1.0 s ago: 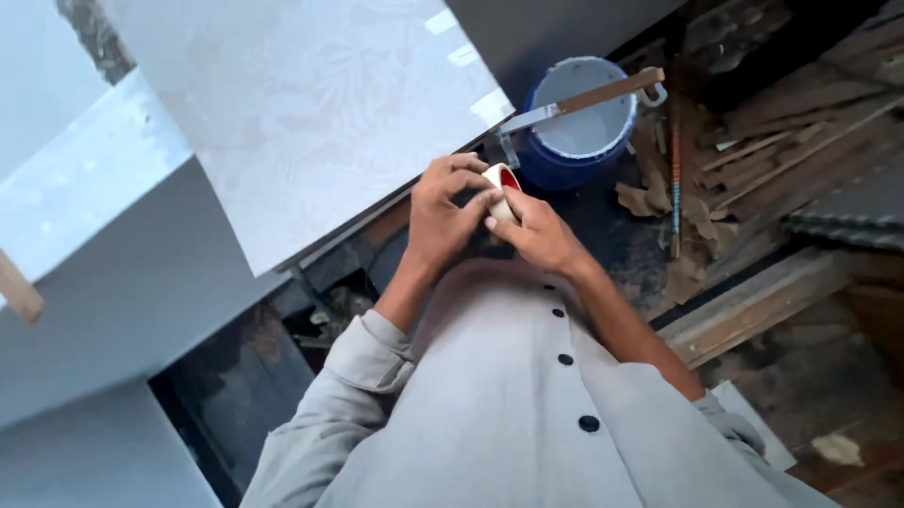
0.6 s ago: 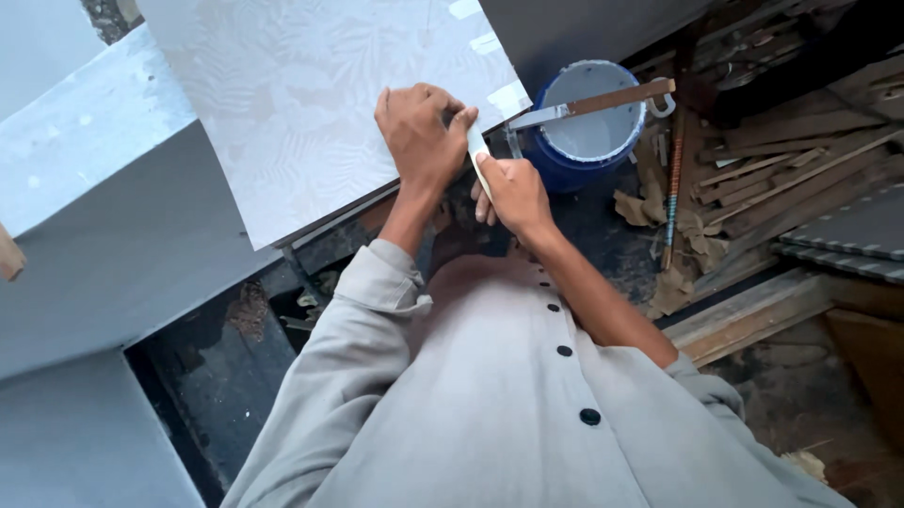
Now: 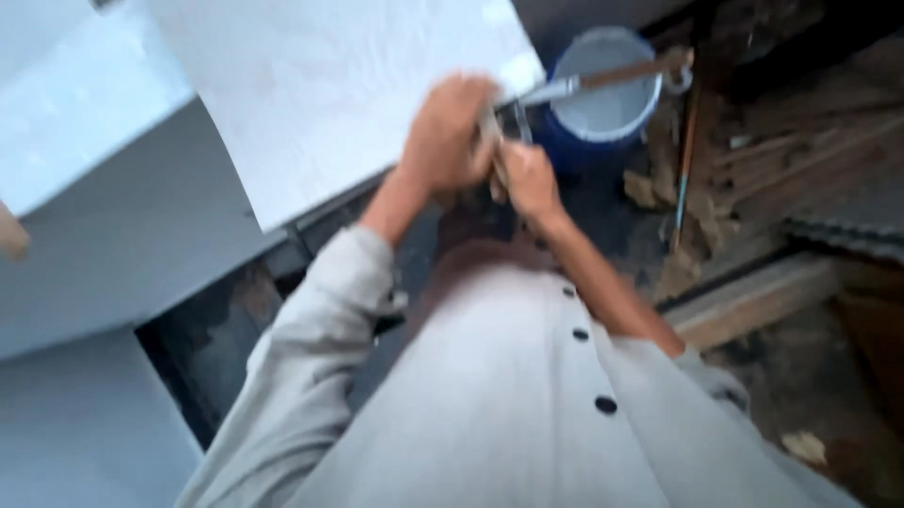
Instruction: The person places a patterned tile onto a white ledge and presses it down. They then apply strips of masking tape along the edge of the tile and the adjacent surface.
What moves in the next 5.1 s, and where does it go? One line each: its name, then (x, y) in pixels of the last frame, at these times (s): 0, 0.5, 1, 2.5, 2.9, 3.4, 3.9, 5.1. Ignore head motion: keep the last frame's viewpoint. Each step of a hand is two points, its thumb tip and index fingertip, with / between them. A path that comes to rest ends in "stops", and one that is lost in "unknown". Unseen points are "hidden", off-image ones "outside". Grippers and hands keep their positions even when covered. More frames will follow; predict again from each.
roll of masking tape with red core: (496, 155) (480, 121) hidden (476, 190) (457, 191) (473, 184) (465, 157) (466, 207)
left hand: (481, 120)/(471, 77) (458, 84)/(479, 18) (473, 103)/(493, 31) (465, 176)/(458, 166) (430, 128)/(414, 127) (447, 167)/(455, 101) (434, 137)/(463, 83) (442, 215)/(437, 177)
right hand: (498, 144)/(489, 176) (480, 122)/(483, 123) (482, 111)/(470, 106) (457, 209)/(455, 202) (457, 177)/(453, 214) (480, 173)/(478, 213) (472, 144)/(468, 157) (448, 229)/(451, 212)

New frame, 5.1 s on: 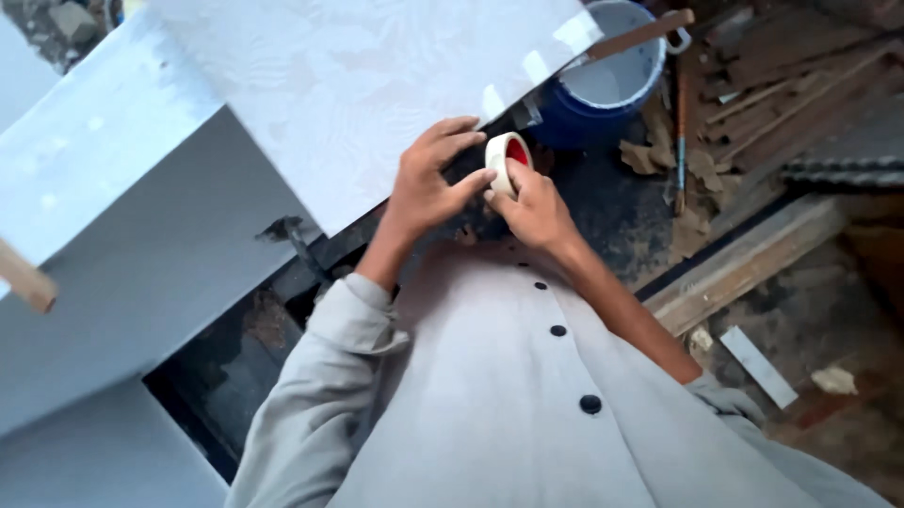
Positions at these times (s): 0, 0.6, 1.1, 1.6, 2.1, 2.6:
roll of masking tape with red core: (508, 164) (452, 184) (472, 183) (476, 175) hidden hidden
left hand: (489, 172)/(482, 135) (417, 121)/(400, 130) (439, 119)/(388, 93) (435, 157)/(446, 93) (431, 163)/(443, 92) (457, 162)/(505, 131)
right hand: (491, 192)/(490, 177) (449, 166)/(453, 202) (474, 168)/(471, 203) (475, 150)/(467, 171) (459, 144)/(453, 154) (418, 166)/(421, 134)

